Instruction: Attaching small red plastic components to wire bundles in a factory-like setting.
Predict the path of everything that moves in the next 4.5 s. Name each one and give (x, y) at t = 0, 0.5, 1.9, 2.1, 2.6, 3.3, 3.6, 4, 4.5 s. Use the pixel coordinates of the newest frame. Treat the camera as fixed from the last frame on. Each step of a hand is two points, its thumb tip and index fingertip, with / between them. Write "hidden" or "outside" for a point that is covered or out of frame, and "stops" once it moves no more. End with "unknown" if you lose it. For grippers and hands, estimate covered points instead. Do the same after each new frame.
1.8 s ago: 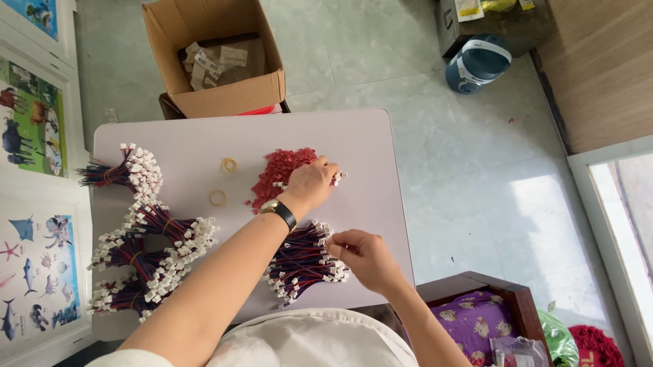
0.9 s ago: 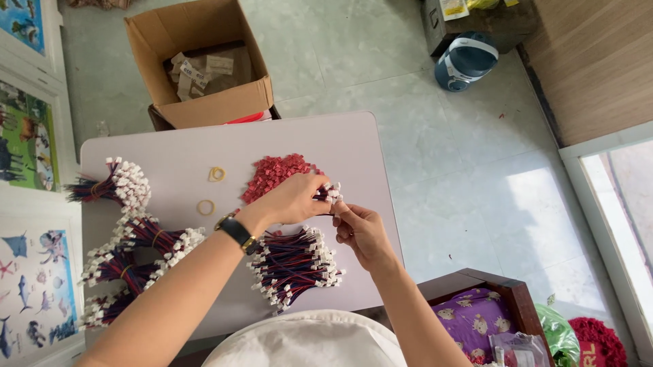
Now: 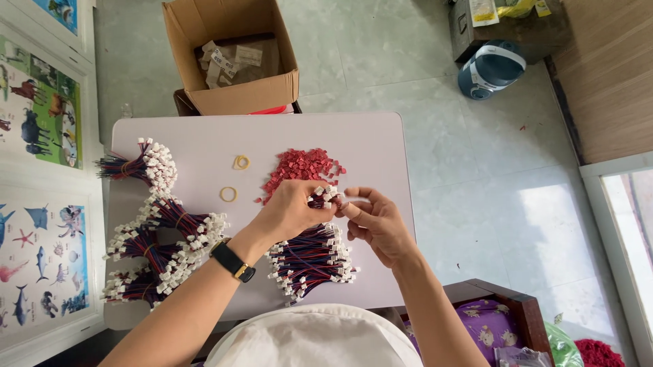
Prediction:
small bunch of red and blue wires with white connectors: (318, 200) (319, 201) (334, 177) (329, 176) (322, 180) (311, 179) (237, 150) (262, 165) (234, 144)
small bunch of red and blue wires with white connectors: hidden hidden hidden hidden hidden hidden (320, 233) (334, 242) (344, 240)
left hand: (334, 210)/(332, 201) (342, 209)/(336, 204) (341, 183)/(335, 178) (344, 185)/(331, 188) (337, 187)/(328, 188) (324, 185)/(321, 188) (249, 151)/(244, 153) (261, 161)/(254, 157) (246, 166)/(229, 134)
right hand: (347, 204)/(344, 198) (349, 205)/(337, 208) (349, 191)/(342, 196) (346, 190)/(340, 194) (343, 189)/(336, 195) (338, 230)/(330, 232) (348, 235)/(338, 237) (367, 234)/(358, 237) (379, 228)/(370, 230)

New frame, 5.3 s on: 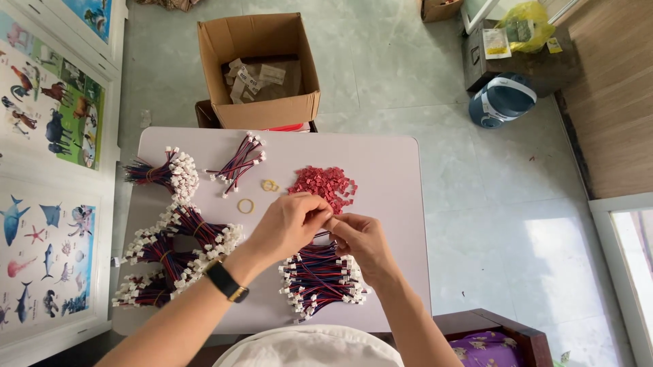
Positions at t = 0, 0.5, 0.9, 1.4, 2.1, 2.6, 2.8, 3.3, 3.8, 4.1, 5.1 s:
small bunch of red and blue wires with white connectors: (322, 233) (336, 221) (333, 215) (315, 220) (294, 221) (325, 222) (325, 226) (318, 226) (324, 232) (329, 234) (289, 207)
left hand: (326, 213)/(325, 214) (342, 214)/(347, 207) (343, 219)/(345, 211) (331, 230)/(332, 217) (298, 223)/(293, 220) (336, 225)/(338, 216) (336, 230)/(342, 220) (332, 231)/(333, 223) (334, 235)/(336, 227) (338, 237)/(341, 233) (299, 210)/(306, 217)
right hand: (331, 220)/(326, 228) (352, 211)/(345, 215) (353, 216)/(345, 216) (343, 228)/(337, 232) (336, 241)/(334, 238) (346, 220)/(338, 224) (348, 225)/(340, 230) (347, 234)/(342, 226) (347, 231)/(339, 238) (348, 231)/(337, 236) (359, 252)/(360, 242)

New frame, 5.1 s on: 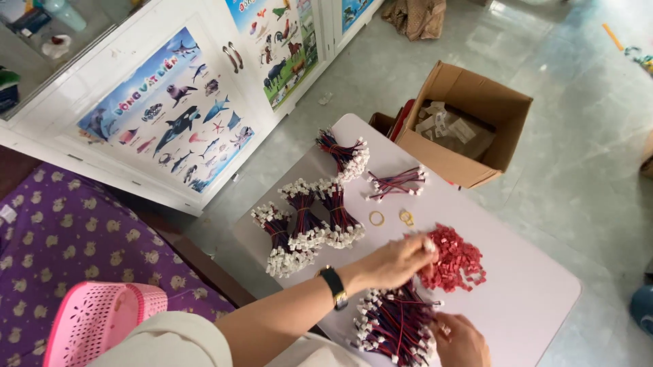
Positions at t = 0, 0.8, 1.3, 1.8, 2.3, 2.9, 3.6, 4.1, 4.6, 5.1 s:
small bunch of red and blue wires with white connectors: (424, 247) (394, 228) (458, 282) (459, 275) (428, 269) (447, 268) (495, 267) (480, 264) (474, 263) (464, 263)
single red and blue wire with white connectors: hidden (423, 285) (458, 298) (459, 297) (460, 337) (458, 302) (473, 284) (484, 286) hidden hidden
left hand: (434, 257)/(430, 266) (390, 232)/(391, 228) (468, 289)/(477, 286) (473, 286)/(479, 282) (429, 274)/(426, 269) (461, 271)/(457, 271) (509, 282)/(511, 281) (493, 280)/(497, 279) (487, 267)/(494, 265) (469, 272)/(470, 266)
right hand: (429, 326)/(434, 318) (448, 311)/(438, 309) (481, 298)/(463, 296) (484, 295)/(469, 294) (502, 332)/(484, 328) (498, 308)/(489, 306) (505, 289)/(492, 283) (500, 287)/(485, 286) (469, 276)/(455, 276) (453, 296)/(456, 285)

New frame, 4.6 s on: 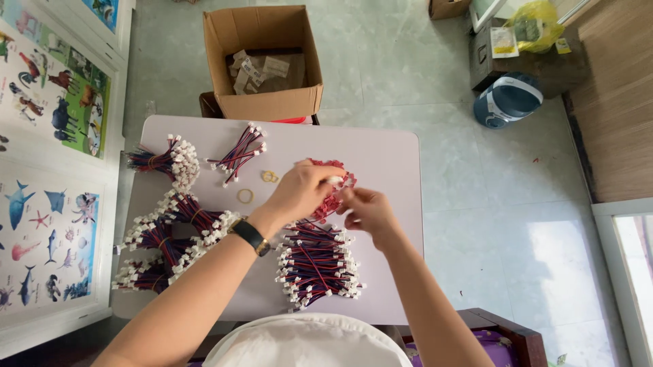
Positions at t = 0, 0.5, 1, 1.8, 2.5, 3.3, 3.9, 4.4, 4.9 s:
small bunch of red and blue wires with white connectors: (330, 181) (340, 183) (346, 182) (331, 184) (328, 192) (330, 192) (339, 192) (341, 183) (332, 185)
single red and blue wire with white connectors: hidden (336, 210) (347, 207) (354, 196) (347, 197) hidden hidden hidden hidden
left hand: (339, 178)/(344, 172) (348, 186)/(346, 181) (352, 186)/(348, 180) (352, 189)/(351, 183) (343, 198)/(344, 189) (338, 197)/(344, 191) (342, 191)/(342, 187) (342, 192)/(339, 188) (351, 186)/(347, 187)
right hand: (344, 191)/(338, 198) (350, 213)/(347, 204) (359, 200)/(356, 203) (363, 187)/(357, 192) (358, 191)/(351, 200) (344, 222)/(343, 220) (345, 251)/(348, 248) (368, 196)/(364, 196) (361, 186)/(352, 192)

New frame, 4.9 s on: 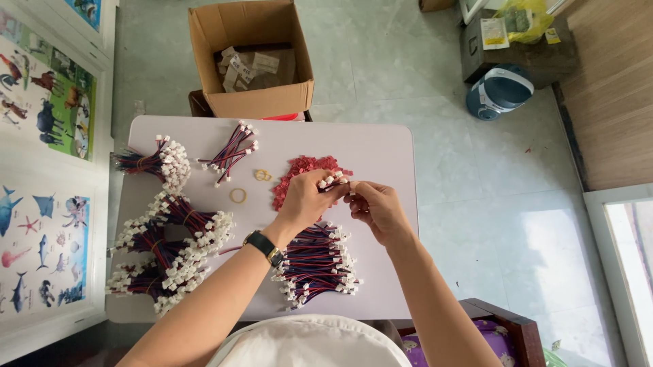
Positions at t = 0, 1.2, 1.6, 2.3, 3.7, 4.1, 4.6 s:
small bunch of red and blue wires with white connectors: (326, 183) (320, 193) (319, 193) (276, 157) (325, 191) (307, 175) (332, 202)
left hand: (346, 184)/(342, 185) (340, 196)/(342, 190) (342, 197)/(342, 194) (289, 162)/(285, 160) (346, 201)/(338, 191) (324, 179)/(317, 183) (336, 200)/(335, 200)
right hand: (356, 184)/(347, 190) (352, 191)/(345, 198) (351, 192)/(345, 198) (334, 243)/(336, 239) (352, 192)/(345, 198) (335, 215)/(339, 214) (341, 244)/(343, 236)

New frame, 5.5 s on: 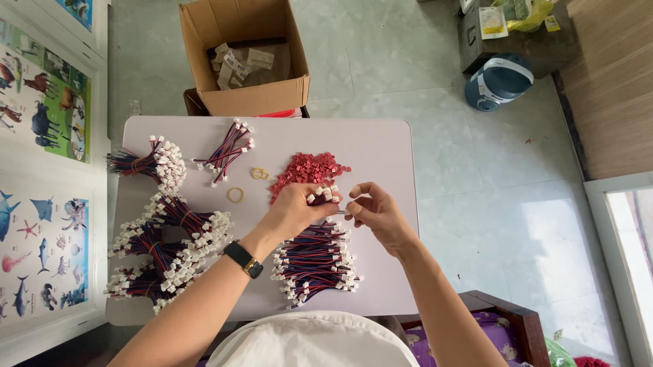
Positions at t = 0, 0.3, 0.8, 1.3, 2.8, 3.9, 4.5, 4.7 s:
small bunch of red and blue wires with white connectors: (318, 198) (322, 198) (321, 194) (320, 193) (335, 186) (330, 197) (306, 168) (336, 163)
single red and blue wire with white connectors: (338, 212) (344, 206) (344, 199) (344, 197) hidden hidden hidden hidden
single red and blue wire with white connectors: hidden hidden hidden hidden (340, 208) (352, 200) hidden hidden
left hand: (336, 208)/(335, 200) (340, 204)/(340, 198) (340, 203)/(339, 196) (342, 199)/(342, 191) (349, 195)/(344, 185) (348, 207)/(346, 198) (323, 173)/(316, 177) (344, 170)/(338, 164)
right hand: (349, 203)/(349, 198) (353, 197)/(344, 203) (349, 194)/(342, 203) (350, 192)/(342, 201) (354, 204)/(349, 205) (359, 194)/(354, 203) (349, 234)/(348, 218) (347, 231)/(347, 229)

